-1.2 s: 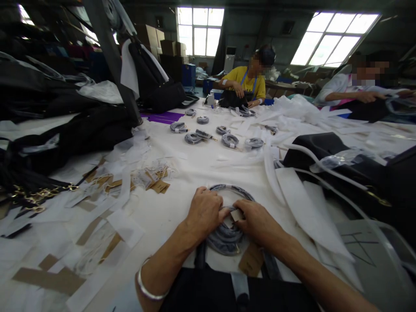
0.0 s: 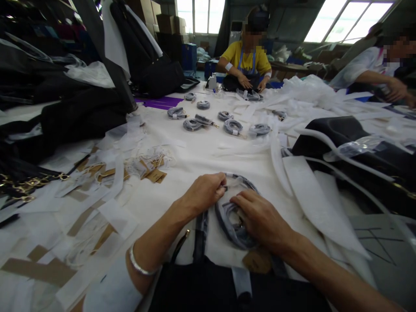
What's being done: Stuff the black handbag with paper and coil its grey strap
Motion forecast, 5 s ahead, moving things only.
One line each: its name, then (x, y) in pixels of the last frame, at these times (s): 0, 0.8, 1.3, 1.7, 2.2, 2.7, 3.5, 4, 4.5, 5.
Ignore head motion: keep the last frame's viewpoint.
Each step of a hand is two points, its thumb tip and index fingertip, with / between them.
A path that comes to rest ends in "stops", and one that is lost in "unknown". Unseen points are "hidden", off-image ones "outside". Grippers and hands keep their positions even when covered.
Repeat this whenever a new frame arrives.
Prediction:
coiled grey strap: (235, 224) (230, 232) (232, 227) (233, 225) (227, 217) (228, 204) (233, 197) stops
left hand: (223, 190)/(225, 190) (225, 188)/(226, 187) (224, 185)/(225, 186) (226, 191)/(232, 194) (222, 196)/(224, 191) (226, 183)/(226, 183) (229, 180)/(233, 179) (226, 180)/(232, 179) (228, 178)/(234, 175) (230, 177)/(233, 175)
right hand: (242, 207)/(231, 206) (232, 216)/(225, 221) (238, 218)/(237, 225) (247, 208)/(226, 191) (239, 204)/(233, 199) (243, 191)/(238, 187) (248, 172)/(253, 175) (243, 195)/(249, 195) (242, 196)/(240, 197) (241, 187)/(244, 185)

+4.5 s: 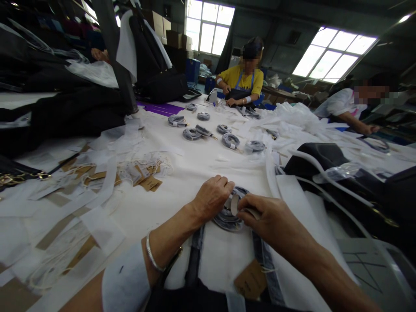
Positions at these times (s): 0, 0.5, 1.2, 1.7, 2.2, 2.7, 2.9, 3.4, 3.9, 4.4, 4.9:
left hand: (226, 192)/(231, 188) (227, 190)/(230, 189) (228, 189)/(233, 187) (230, 188)/(233, 187) (226, 193)/(229, 190) (225, 190)/(229, 189) (226, 191)/(230, 191) (228, 192)/(231, 192) (230, 191)/(227, 192) (232, 182)/(226, 191) (244, 201)/(236, 207)
right hand: (240, 211)/(238, 212) (240, 202)/(243, 200) (240, 206)/(242, 205) (236, 196)/(235, 204) (233, 197)/(233, 192) (232, 187)/(237, 193) (229, 188)/(236, 189) (228, 183)/(229, 184) (230, 202)/(227, 193) (242, 197)/(233, 197) (244, 209)/(235, 208)

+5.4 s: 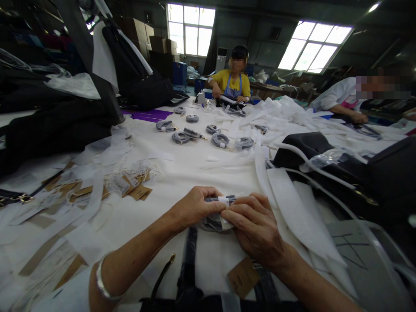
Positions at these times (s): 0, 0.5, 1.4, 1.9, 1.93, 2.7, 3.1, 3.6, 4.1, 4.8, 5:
black handbag: (214, 306) (215, 307) outside outside outside outside stops
piece of clear tape: hidden hidden hidden hidden hidden outside outside outside (233, 250) (227, 242) (227, 240)
left hand: (227, 206)/(226, 205) (221, 215)/(236, 202) (221, 243)/(224, 241) (219, 242)/(219, 233) (219, 243)/(218, 233) (228, 246)/(220, 234) (223, 244)/(218, 231) (227, 243)/(222, 240) (224, 241)/(225, 240) stops
right hand: (234, 215)/(223, 217) (234, 206)/(231, 201) (233, 246)/(232, 245) (229, 246)/(229, 239) (228, 246)/(228, 240) outside outside outside (234, 255)/(244, 238) (225, 241)/(238, 249) (229, 245)/(230, 237)

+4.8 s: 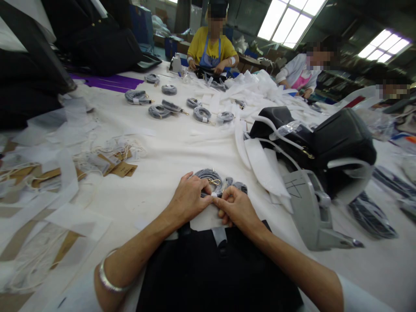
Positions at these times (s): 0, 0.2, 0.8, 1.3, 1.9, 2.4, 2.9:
coiled grey strap: (208, 184) (207, 184) (206, 178) (208, 174) stops
left hand: (211, 197)/(210, 195) (211, 196)/(210, 195) (208, 179)/(207, 169) (206, 181)/(202, 160) (198, 175)/(196, 156) (198, 180)/(200, 161) (170, 189)/(176, 177)
right hand: (212, 196)/(223, 201) (215, 199)/(216, 194) (218, 189)/(213, 184) (222, 193)/(213, 163) (218, 168)/(221, 147) (211, 178)/(212, 158) outside

